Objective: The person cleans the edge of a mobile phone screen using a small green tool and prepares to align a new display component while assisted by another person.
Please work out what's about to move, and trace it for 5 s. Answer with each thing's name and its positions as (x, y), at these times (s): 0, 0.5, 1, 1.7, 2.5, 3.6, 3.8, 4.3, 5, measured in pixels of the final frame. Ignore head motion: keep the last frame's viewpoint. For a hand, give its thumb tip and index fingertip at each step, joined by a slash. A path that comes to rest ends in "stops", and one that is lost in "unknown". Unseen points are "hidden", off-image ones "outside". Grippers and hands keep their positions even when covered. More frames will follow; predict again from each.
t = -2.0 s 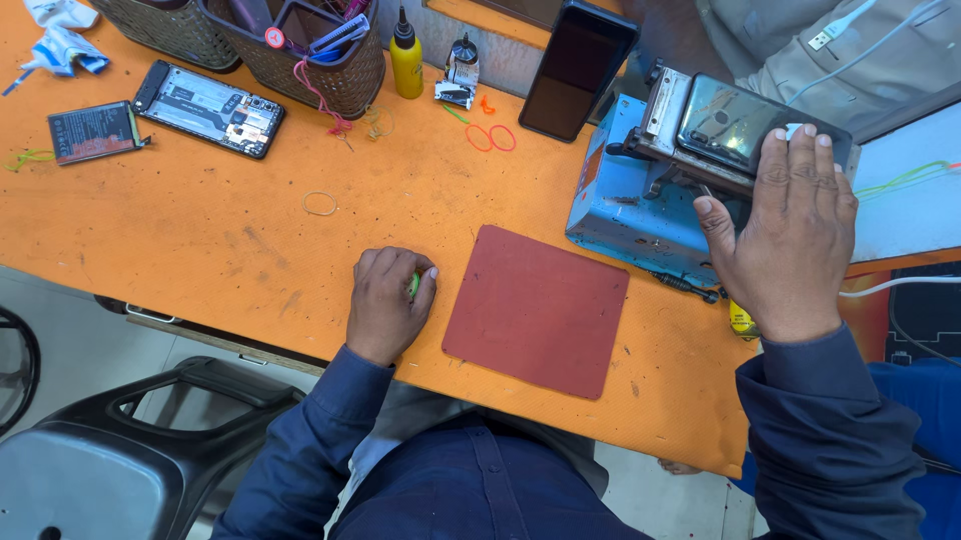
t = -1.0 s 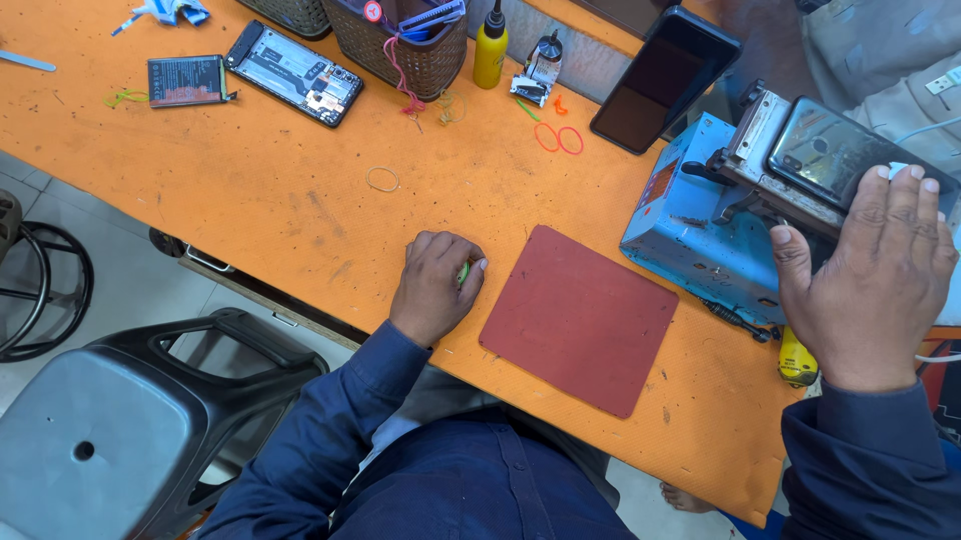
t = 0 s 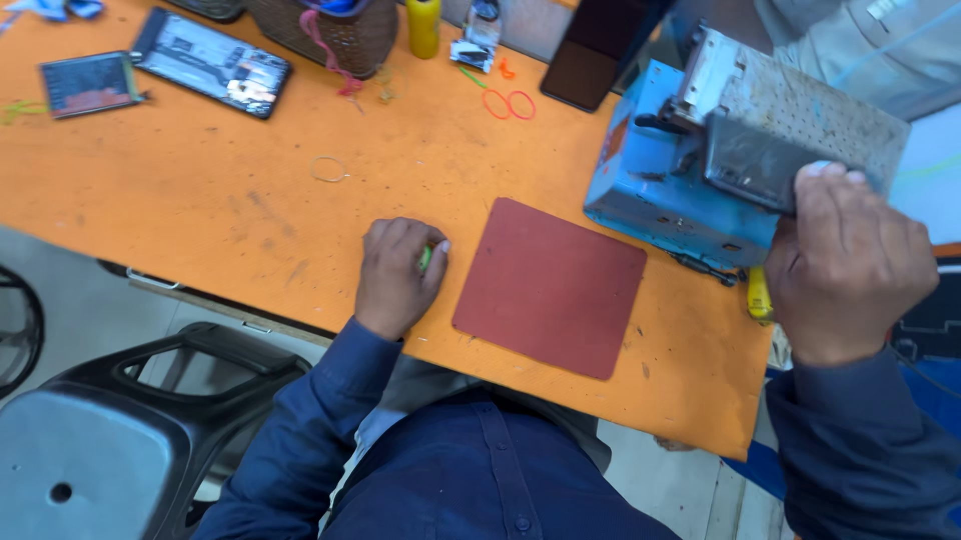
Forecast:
black smartphone with cracked screen: (784, 170) (565, 309) (559, 311) (559, 311) (559, 311) (559, 311) (559, 311) (559, 311) (572, 320)
small green and yellow wire spool: (425, 258) (439, 273) (495, 373) (524, 442) (509, 386) (509, 288) hidden hidden hidden
left hand: (442, 247)/(436, 244) (461, 263)/(455, 260) (516, 378)/(515, 364) (544, 461)/(526, 460) (536, 397)/(541, 388) (521, 282)/(527, 257) (524, 292)/(533, 265) (535, 299)/(540, 273) (524, 320)/(532, 298)
right hand: (818, 213)/(809, 188) (582, 327)/(564, 315) (528, 385)/(526, 334) (623, 389)/(605, 365) (667, 411)/(635, 383) (577, 235)/(603, 246) (593, 240)/(617, 251) (637, 269)/(658, 282) (640, 347)/(663, 367)

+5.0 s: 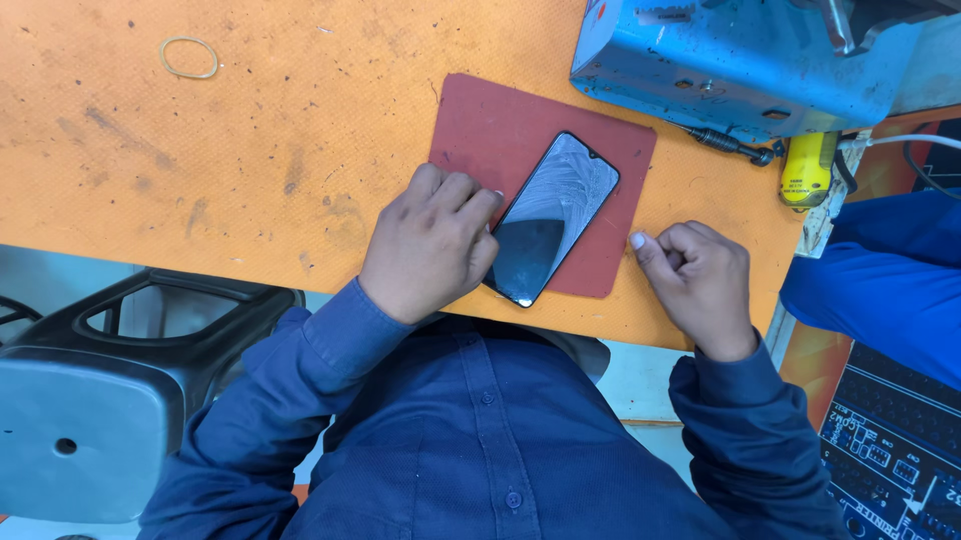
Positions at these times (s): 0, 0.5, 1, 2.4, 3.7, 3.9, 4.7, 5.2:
small green and yellow wire spool: hidden (432, 269) hidden (462, 269) (440, 171) (440, 170) (461, 177) (474, 180)
left hand: (485, 234)/(492, 204) (464, 289)/(466, 236) (539, 309)/(526, 273) (491, 250)/(468, 251) (463, 155)/(444, 145) (460, 163)/(444, 155) (511, 179)/(495, 172) (497, 173)/(479, 164)
right hand: (636, 239)/(663, 260) (603, 227)/(628, 240) (603, 193)/(634, 218) (620, 206)/(641, 232) (631, 244)/(648, 277) (632, 263)/(652, 294) (655, 309)/(667, 341) (647, 301)/(666, 333)

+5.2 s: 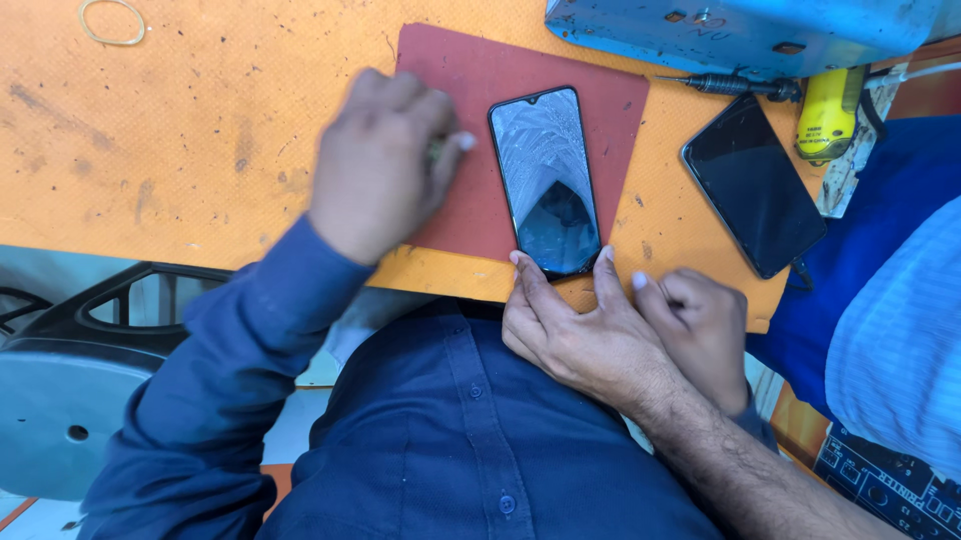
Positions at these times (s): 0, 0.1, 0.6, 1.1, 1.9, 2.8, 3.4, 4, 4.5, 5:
small green and yellow wire spool: (435, 150) (429, 150) (395, 148) (369, 105) (409, 130) hidden hidden hidden hidden hidden
left hand: (462, 141)/(439, 131) (478, 143)/(456, 134) (424, 136)/(403, 133) (398, 100)/(374, 106) (431, 118)/(408, 121) (477, 230)/(488, 200) (374, 280)/(381, 253) (504, 232)/(511, 195) (443, 143)/(446, 116) (400, 142)/(389, 122)
right hand: (638, 273)/(659, 306) (643, 288)/(660, 321) (633, 257)/(655, 292) (623, 236)/(643, 268) (643, 262)/(672, 294) (737, 238)/(765, 272) (546, 260)/(540, 260) (390, 236)/(370, 238) (349, 168)/(344, 169) (507, 198)/(482, 204)

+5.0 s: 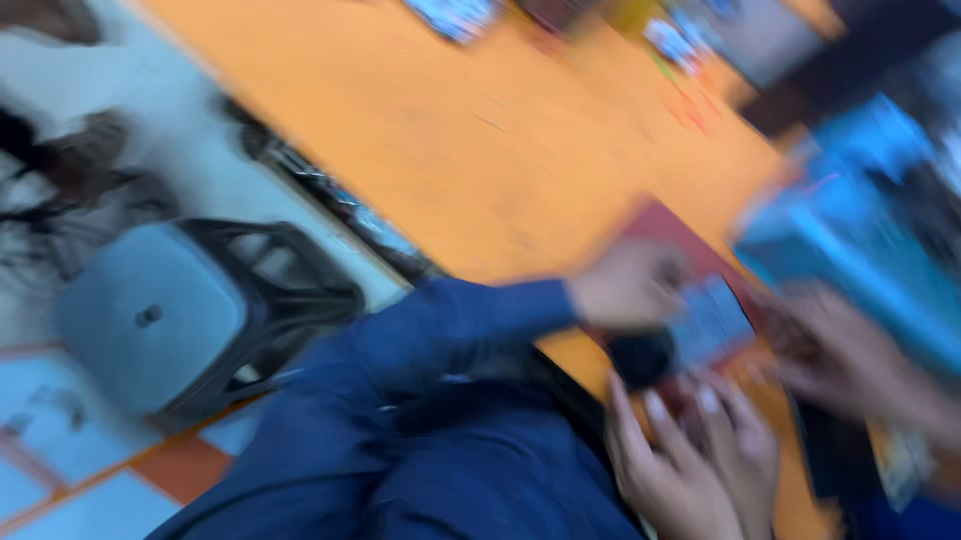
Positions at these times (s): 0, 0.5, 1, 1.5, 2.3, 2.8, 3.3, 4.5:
small green and yellow wire spool: hidden (653, 346) (646, 385) (644, 384) (613, 358) (639, 390) (640, 397) (560, 387)
left hand: (677, 305)/(673, 290) (669, 353)/(674, 345) (670, 391)/(676, 373) (655, 385)/(671, 371) (626, 358)/(632, 351) (653, 387)/(665, 373) (649, 407)/(671, 386) (570, 396)/(588, 388)
right hand: (704, 389)/(679, 378) (734, 425)/(756, 429) (737, 436)/(766, 460) (779, 454)/(801, 488) (792, 453)/(814, 485) (784, 430)/(756, 351) (782, 430)/(755, 353) (799, 423)/(758, 355)

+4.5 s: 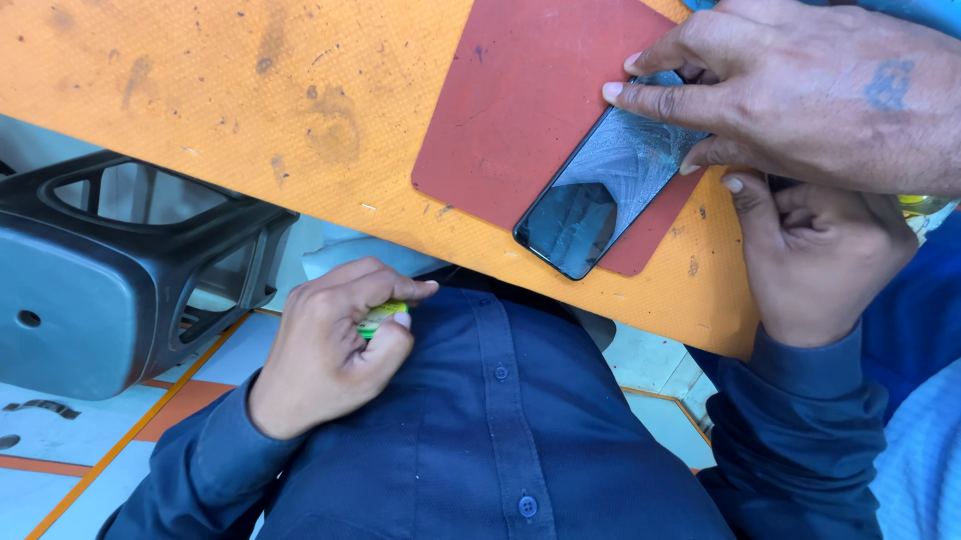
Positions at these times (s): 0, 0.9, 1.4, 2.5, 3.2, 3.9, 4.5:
small green and yellow wire spool: (381, 318) (455, 284) (532, 230) (303, 356) (401, 277) (456, 269) (303, 349)
left hand: (401, 321)/(422, 291) (486, 277)/(485, 254) (558, 237)/(522, 209) (340, 346)/(342, 332) (424, 261)/(430, 243) (478, 259)/(485, 233) (345, 342)/(356, 331)
right hand: (710, 166)/(631, 96) (704, 176)/(632, 92) (699, 175)/(623, 89) (698, 179)/(636, 101) (702, 173)/(629, 86) (700, 170)/(628, 79) (755, 179)/(736, 141)

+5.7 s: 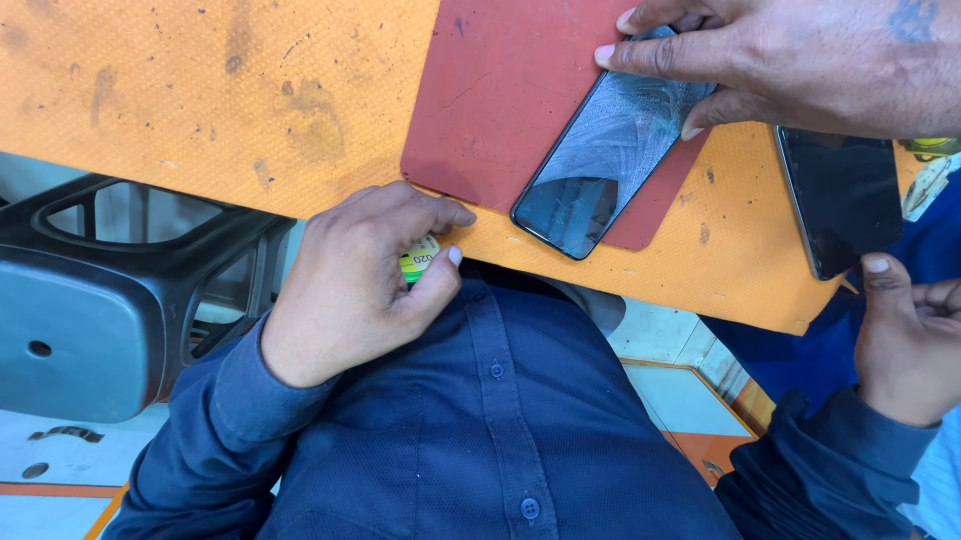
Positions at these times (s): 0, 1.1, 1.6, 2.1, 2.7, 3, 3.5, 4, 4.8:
small green and yellow wire spool: (419, 258) (476, 234) (474, 235) (409, 255) (471, 257) (401, 289) (415, 298) (424, 272) (418, 318)
left hand: (449, 256)/(458, 226) (490, 238)/(499, 198) (495, 229)/(494, 206) (443, 248)/(439, 219) (489, 257)/(493, 208) (423, 285)/(430, 252) (443, 292)/(442, 265) (447, 249)/(449, 227) (439, 298)/(454, 269)
right hand: (690, 146)/(604, 60) (696, 133)/(608, 59) (686, 133)/(603, 62) (681, 140)/(581, 64) (687, 139)/(594, 75) (698, 123)/(608, 70) (685, 125)/(607, 67) (688, 133)/(602, 68) (690, 131)/(603, 58)

